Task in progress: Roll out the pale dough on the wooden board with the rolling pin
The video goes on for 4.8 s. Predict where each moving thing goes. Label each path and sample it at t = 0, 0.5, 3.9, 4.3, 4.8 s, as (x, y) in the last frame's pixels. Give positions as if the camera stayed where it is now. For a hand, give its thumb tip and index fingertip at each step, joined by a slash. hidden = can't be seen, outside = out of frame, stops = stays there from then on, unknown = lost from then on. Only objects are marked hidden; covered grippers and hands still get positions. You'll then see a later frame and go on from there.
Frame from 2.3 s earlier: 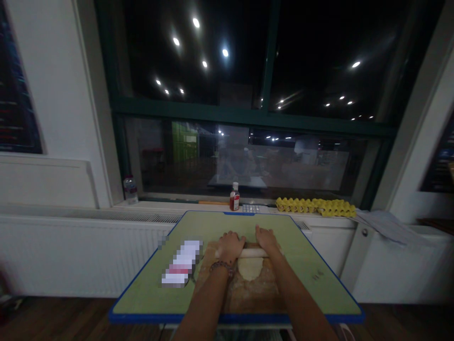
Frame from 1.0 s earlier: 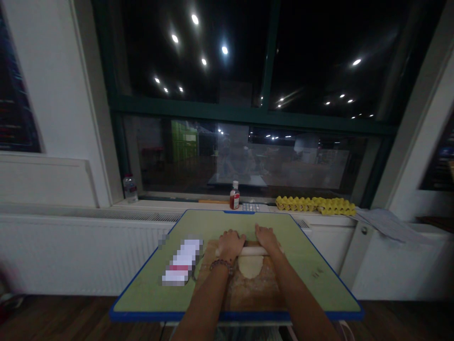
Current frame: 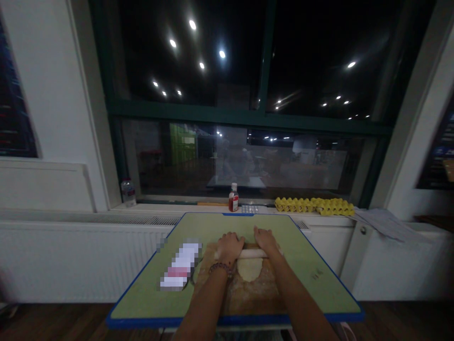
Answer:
left hand: (242, 237)/(236, 241) (242, 238)/(236, 240) (247, 246)/(243, 236) (244, 240)/(237, 230) (240, 241)/(233, 232)

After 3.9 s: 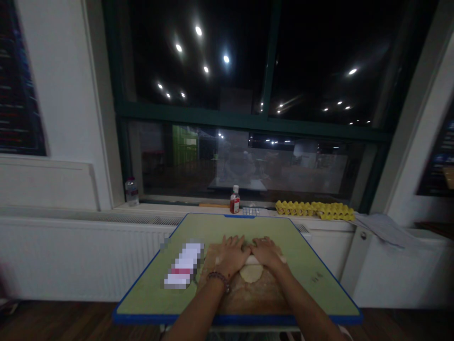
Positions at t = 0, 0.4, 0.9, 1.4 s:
left hand: (249, 247)/(244, 238) (245, 242)/(238, 232) (242, 242)/(235, 233) (239, 244)/(237, 236)

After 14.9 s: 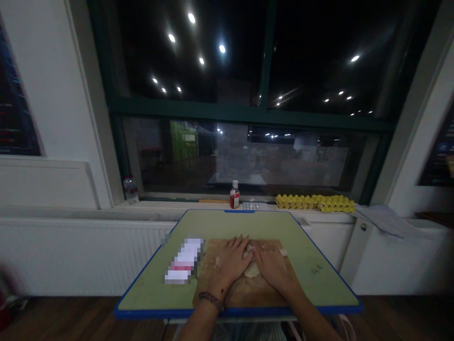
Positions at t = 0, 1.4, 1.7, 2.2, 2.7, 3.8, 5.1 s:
wooden rolling pin: (253, 254) (255, 258) (254, 256) (254, 259) (252, 265) (251, 256) (252, 266)
left hand: (251, 249)/(249, 239) (240, 253)/(239, 244) (245, 246)/(240, 232) (239, 244)/(240, 236) (239, 249)/(240, 239) (243, 240)/(242, 228) (238, 253)/(235, 237)

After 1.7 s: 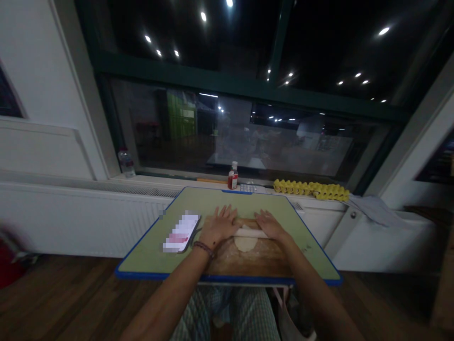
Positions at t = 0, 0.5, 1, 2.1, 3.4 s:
left hand: (240, 224)/(236, 212) (234, 222)/(236, 215) (234, 227)/(235, 217) (238, 218)/(238, 208) (233, 230)/(230, 216)
right hand: (258, 221)/(254, 217) (260, 227)/(260, 218) (261, 235)/(260, 224) (253, 227)/(254, 215) (252, 229)/(250, 218)

